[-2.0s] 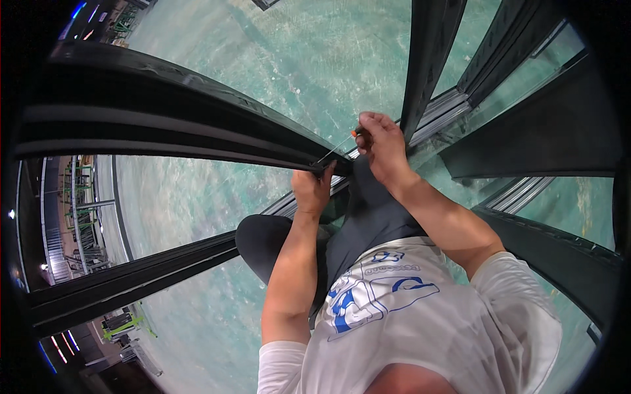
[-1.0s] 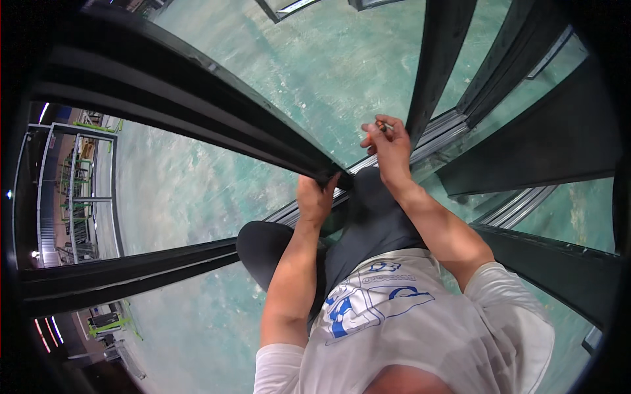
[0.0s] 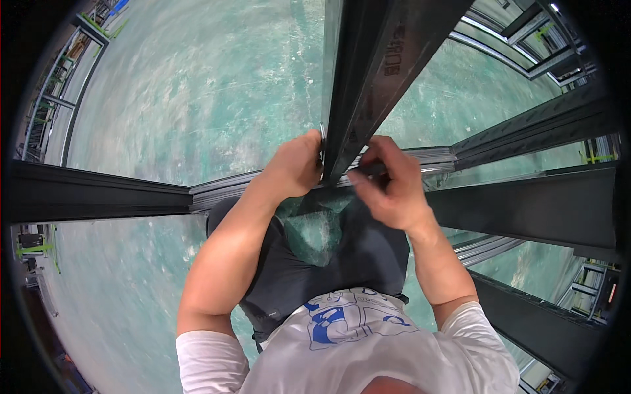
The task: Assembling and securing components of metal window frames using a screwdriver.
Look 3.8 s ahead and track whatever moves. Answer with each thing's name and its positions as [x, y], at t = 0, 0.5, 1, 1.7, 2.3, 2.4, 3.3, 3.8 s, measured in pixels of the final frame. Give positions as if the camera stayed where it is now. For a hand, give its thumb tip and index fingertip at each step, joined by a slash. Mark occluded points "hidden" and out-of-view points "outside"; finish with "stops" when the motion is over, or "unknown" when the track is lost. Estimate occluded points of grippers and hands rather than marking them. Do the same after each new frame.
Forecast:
film-covered window sash bar with latch: [340, 64] [380, 52] [379, 54] [371, 63] [364, 62] [364, 65] [358, 75] [358, 76]
black window sash bar: [389, 64] [422, 61] [422, 63] [418, 63] [406, 67] [405, 71] [393, 81] [396, 79]
right hand: [358, 172]/[365, 144] [351, 155]/[371, 136] [352, 163]/[367, 143] [349, 176]/[355, 162] [346, 165]/[354, 146] [347, 165]/[354, 144] [338, 167]/[350, 143] [358, 165]/[365, 147]

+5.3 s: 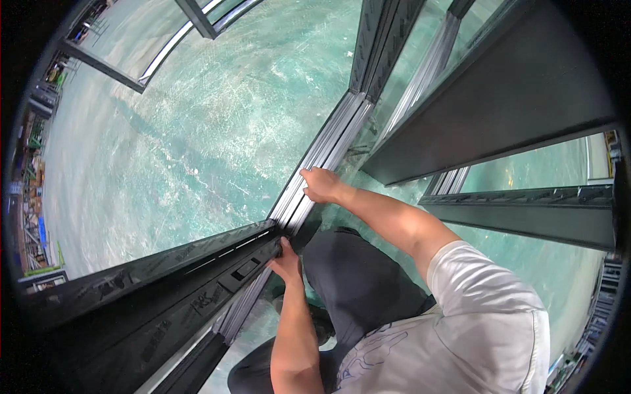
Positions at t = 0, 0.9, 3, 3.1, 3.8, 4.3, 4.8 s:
orange and black screwdriver: hidden hidden [276, 208] [273, 219] [272, 238] [278, 235] [278, 235]
film-covered window sash bar with latch: [148, 274] [145, 271] [115, 278] [114, 278] [150, 156] [150, 139] [167, 119]
black window sash bar: [158, 320] [155, 313] [110, 214] [110, 214] [160, 127] [201, 109] [223, 121]
left hand: [282, 237]/[269, 236] [276, 248]/[267, 244] [279, 246]/[271, 242] [278, 249]/[270, 245] [271, 257]/[245, 247] [227, 250]/[217, 232] [231, 244]/[230, 230]
right hand: [305, 188]/[304, 177] [301, 191]/[295, 185] [271, 218]/[266, 212] [268, 229]/[261, 223] [269, 238]/[252, 240] [273, 237]/[258, 241] [274, 240]/[258, 243]

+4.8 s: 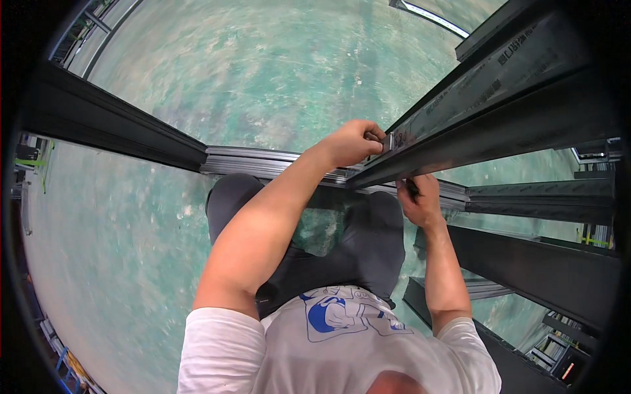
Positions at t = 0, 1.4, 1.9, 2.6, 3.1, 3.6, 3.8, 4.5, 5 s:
orange and black screwdriver: [411, 186] [403, 183] [401, 182] [412, 182] [416, 174] hidden hidden hidden [468, 197]
film-covered window sash bar with latch: [473, 89] [455, 72] [456, 74] [457, 71] [445, 63] [448, 78] [483, 101] [484, 117] [458, 116]
black window sash bar: [488, 136] [488, 113] [490, 110] [493, 104] [486, 87] [475, 111] [494, 146] [514, 154] [493, 175]
left hand: [380, 148]/[383, 142] [392, 129]/[402, 116] [407, 90]/[424, 110] [400, 88]/[419, 114] [398, 83]/[416, 110] [405, 123]/[405, 101] [432, 101]/[431, 119] [425, 107]/[423, 122] [413, 104]/[421, 118]
right hand: [400, 183]/[399, 172] [386, 184]/[389, 174] [384, 185]/[388, 172] [380, 178]/[406, 168] [386, 160]/[417, 144] [389, 149]/[418, 128] [426, 149]/[443, 142] [424, 159]/[437, 158] [454, 168]/[466, 178]

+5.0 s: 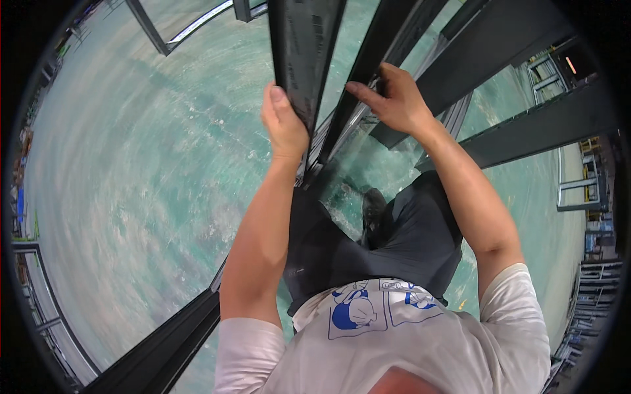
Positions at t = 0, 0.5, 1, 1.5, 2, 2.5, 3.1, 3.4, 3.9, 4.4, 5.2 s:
orange and black screwdriver: [380, 87] [372, 101] [360, 126] [362, 121] [359, 128] [350, 136] hidden hidden hidden hidden [334, 137]
film-covered window sash bar with latch: [304, 54] [278, 47] [290, 64] [322, 57] [320, 60] [287, 72] outside outside outside outside [250, 26]
black window sash bar: [373, 54] [364, 55] [343, 63] [375, 53] [376, 53] [338, 75] outside outside outside outside [310, 38]
left hand: [272, 89]/[287, 88] [265, 92]/[284, 100] [269, 90]/[287, 98] [279, 85]/[291, 89] [285, 109]/[291, 106] [305, 144]/[285, 115] [312, 111]/[286, 86] [303, 118]/[283, 88] [308, 113]/[284, 76] [301, 131]/[276, 93] [292, 109]/[280, 79]
right hand: [348, 86]/[362, 79] [345, 107]/[352, 86] [336, 130]/[333, 98] [336, 130]/[337, 106] [340, 140]/[335, 113] [335, 151]/[322, 129] [336, 151]/[332, 137] [345, 152]/[322, 137] [341, 141]/[325, 132] [334, 151]/[321, 145] [330, 160]/[328, 140]

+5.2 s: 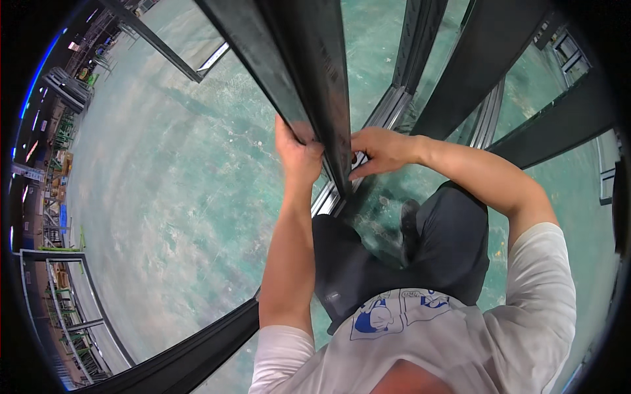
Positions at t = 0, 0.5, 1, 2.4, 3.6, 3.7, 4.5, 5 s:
orange and black screwdriver: [357, 158] [368, 158] [355, 164] [378, 149] hidden hidden hidden hidden
film-covered window sash bar with latch: [256, 64] [252, 49] [220, 74] [339, 52] [333, 69] stops
black window sash bar: [317, 64] [305, 57] [261, 73] [403, 54] [429, 57] [428, 56] [429, 55] [432, 51]
left hand: [312, 136]/[297, 109] [298, 127]/[295, 104] [285, 146]/[293, 121] [303, 120]/[311, 116] [307, 119]/[321, 120] stops
right hand: [355, 181]/[352, 161] [363, 167]/[351, 155] [354, 170]/[346, 162] [358, 157]/[358, 144] [361, 158]/[362, 149] stops

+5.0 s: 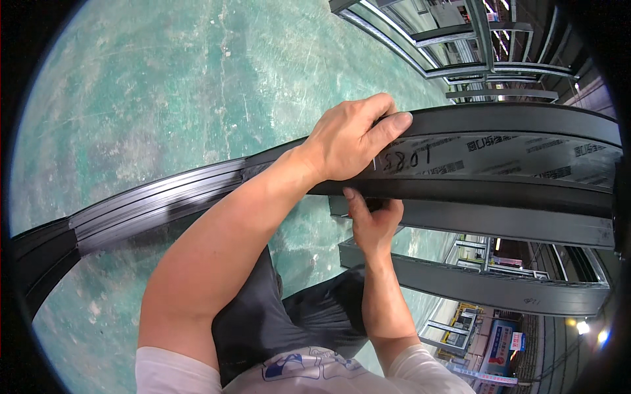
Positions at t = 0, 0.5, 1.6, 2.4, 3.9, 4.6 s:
orange and black screwdriver: hidden hidden hidden [379, 191] [351, 162] [352, 138]
film-covered window sash bar with latch: [483, 146] [482, 142] [478, 146] [463, 138] outside outside
black window sash bar: [483, 192] [478, 193] [474, 197] [444, 170] [393, 132] [393, 132]
left hand: [408, 120]/[385, 127] [405, 118]/[383, 125] [402, 120]/[384, 126] [367, 127]/[362, 116] [283, 162]/[282, 149] [284, 160]/[280, 149]
right hand: [346, 189]/[357, 181] [341, 193]/[354, 182] [339, 193]/[356, 177] [355, 181]/[368, 178] [358, 157]/[352, 158] [355, 144]/[354, 142]

